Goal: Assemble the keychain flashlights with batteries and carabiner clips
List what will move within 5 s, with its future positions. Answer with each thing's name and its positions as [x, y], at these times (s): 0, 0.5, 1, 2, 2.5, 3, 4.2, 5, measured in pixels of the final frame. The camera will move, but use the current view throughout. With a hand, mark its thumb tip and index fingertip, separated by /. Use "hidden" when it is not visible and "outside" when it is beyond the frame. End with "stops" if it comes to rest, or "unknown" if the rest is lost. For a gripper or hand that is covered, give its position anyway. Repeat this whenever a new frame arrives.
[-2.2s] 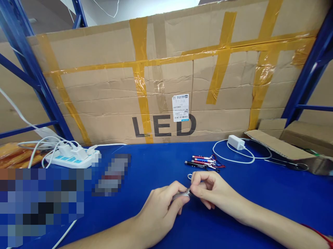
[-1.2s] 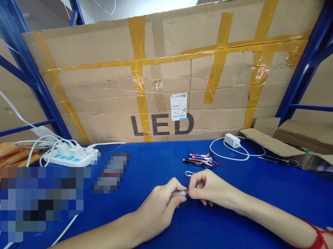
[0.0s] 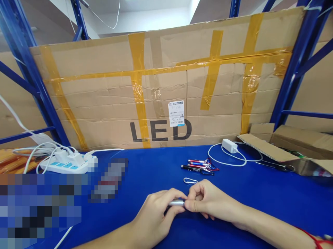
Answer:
silver flashlight body: [176, 203] [175, 198] [171, 194] [166, 182] [166, 187] [167, 189] [171, 194] [176, 198]
small metal end cap: [185, 203] [184, 196] [180, 216] [181, 201] [181, 196] [183, 196] [184, 184] [185, 198]
left hand: [181, 205]/[189, 203] [181, 199]/[189, 198] [178, 189]/[183, 195] [174, 181]/[177, 182] [175, 183]/[179, 186] [175, 183]/[180, 187] [180, 191]/[185, 193] [184, 200]/[191, 203]
right hand: [179, 208]/[191, 209] [179, 198]/[193, 202] [182, 196]/[180, 197] [182, 207]/[181, 202] [185, 199]/[177, 197] [185, 199]/[181, 198] [182, 179]/[182, 179] [182, 208]/[188, 200]

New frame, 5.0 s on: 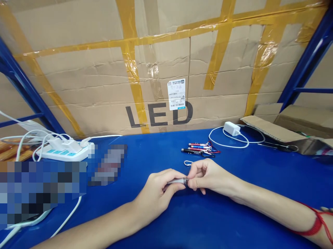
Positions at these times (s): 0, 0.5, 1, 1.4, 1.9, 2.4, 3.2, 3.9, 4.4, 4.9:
small metal end cap: [186, 181] [184, 177] [187, 182] [186, 187] [186, 181] [184, 174] [186, 181] [188, 183] [188, 188] [185, 181]
left hand: [185, 182]/[192, 185] [181, 176]/[190, 179] [183, 181]/[190, 189] [183, 187]/[187, 193] [185, 184]/[186, 186] [180, 178]/[185, 182] [181, 180]/[193, 180] [181, 183]/[190, 186] [182, 187]/[181, 195] [180, 183]/[182, 191]
right hand: [184, 190]/[190, 182] [181, 183]/[188, 176] [185, 181]/[190, 190] [185, 187]/[192, 194] [182, 186]/[194, 183] [183, 174]/[184, 174] [182, 190]/[192, 187] [190, 185]/[190, 190] [188, 190]/[194, 195] [182, 186]/[195, 186]

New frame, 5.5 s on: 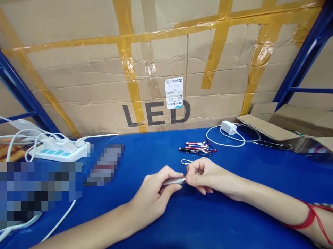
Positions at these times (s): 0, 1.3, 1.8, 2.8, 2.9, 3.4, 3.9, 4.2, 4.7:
silver flashlight body: [174, 181] [173, 179] [175, 185] [175, 185] [175, 184] [173, 181] [172, 177] [165, 171] [162, 167]
small metal end cap: [184, 180] [181, 177] [184, 186] [184, 186] [184, 185] [183, 180] [182, 175] [174, 164] [168, 158]
left hand: [179, 182]/[183, 182] [178, 177]/[186, 183] [177, 186]/[188, 189] [177, 184]/[180, 193] [177, 183]/[180, 192] [176, 181]/[179, 187] [177, 176]/[180, 181] [174, 166]/[178, 162] [171, 166]/[172, 167]
right hand: [181, 184]/[192, 185] [189, 172]/[185, 178] [189, 181]/[188, 188] [185, 185]/[189, 189] [184, 186]/[189, 188] [182, 185]/[188, 184] [181, 179]/[186, 178] [180, 175]/[179, 164] [190, 165]/[188, 168]

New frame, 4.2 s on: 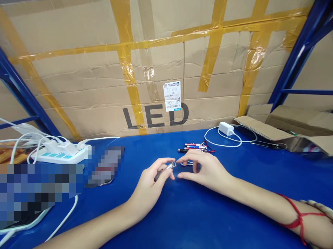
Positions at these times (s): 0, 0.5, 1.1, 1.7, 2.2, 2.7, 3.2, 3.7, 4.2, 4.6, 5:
silver flashlight body: [164, 172] [161, 167] [162, 171] [164, 174] [162, 174] [171, 178] [172, 176] [167, 171] [174, 169] [186, 154] [185, 154]
small metal end cap: [173, 165] [167, 159] [167, 164] [167, 168] [165, 167] [175, 175] [174, 172] [173, 165] hidden hidden hidden
silver carabiner clip: [186, 163] [183, 165] [176, 176] [174, 184] [174, 183] [177, 169] [174, 170] [174, 168] [185, 169] hidden hidden
red keychain flashlight: [192, 145] [192, 145] [192, 145] [192, 145] [192, 145] [192, 145] [192, 145] [192, 145] [192, 145] [192, 145] [185, 147]
left hand: [172, 166]/[177, 163] [170, 166]/[171, 168] [172, 168]/[166, 178] [174, 171]/[166, 181] [176, 171]/[165, 181] [180, 175]/[175, 191] [178, 175]/[175, 190] [175, 173]/[175, 172] [171, 177]/[169, 169] stops
right hand: [179, 175]/[178, 164] [189, 166]/[187, 169] [178, 180]/[173, 178] [177, 184]/[180, 189] [177, 178]/[181, 188] [185, 172]/[173, 162] [182, 174]/[169, 164] [179, 172]/[170, 159] [179, 167]/[174, 168] [190, 158]/[188, 144] [187, 156]/[182, 145]

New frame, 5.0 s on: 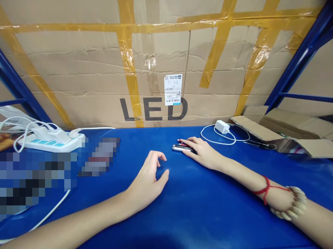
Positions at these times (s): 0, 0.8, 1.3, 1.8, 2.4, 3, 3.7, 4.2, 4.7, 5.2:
silver flashlight body: [181, 149] [168, 177] [172, 175] [172, 165] [176, 162] [175, 162] [178, 163] stops
black keychain flashlight: [187, 149] [184, 169] [177, 170] [176, 169] [175, 167] [183, 165] [193, 162] [192, 162] [189, 163] [188, 164]
blue keychain flashlight: [185, 145] [172, 151] [168, 154] [169, 153] [155, 146] stops
red keychain flashlight: [182, 141] [171, 145] [164, 149] [158, 148] [148, 149] [139, 149] stops
red keychain flashlight: [184, 145] [168, 163] [165, 159] [161, 156] [150, 151] [141, 153] stops
left hand: [165, 168]/[166, 162] [166, 165]/[173, 158] [157, 162]/[165, 155] [165, 167]/[172, 155] [153, 150]/[156, 141] [155, 150]/[167, 147] [154, 150]/[167, 149] stops
right hand: [182, 150]/[179, 140] [176, 174]/[172, 174] [173, 176]/[173, 175] [173, 169]/[163, 165] [172, 163]/[169, 166] [172, 163]/[169, 166] [172, 167]/[170, 166] [173, 166]/[171, 165] [172, 167]/[170, 165] [172, 169]/[169, 167]

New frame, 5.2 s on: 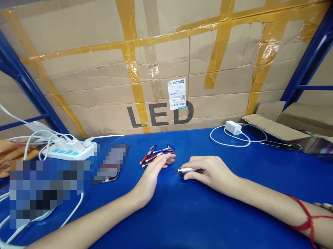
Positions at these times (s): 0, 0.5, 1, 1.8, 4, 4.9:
silver flashlight body: [187, 170] [187, 170] [188, 168] [188, 168] [202, 149] [192, 143]
black keychain flashlight: [198, 171] [198, 171] [199, 170] [198, 170] hidden [168, 165]
left hand: [164, 156]/[176, 156] [164, 157]/[176, 156] [165, 156]/[177, 157] [166, 157]/[177, 157] [172, 167]/[179, 164] [161, 168]/[162, 169]
right hand: [182, 175]/[179, 173] [182, 176]/[180, 174] [183, 171]/[181, 171] [183, 173]/[181, 169] [232, 179]/[236, 224] [201, 150]/[194, 148]

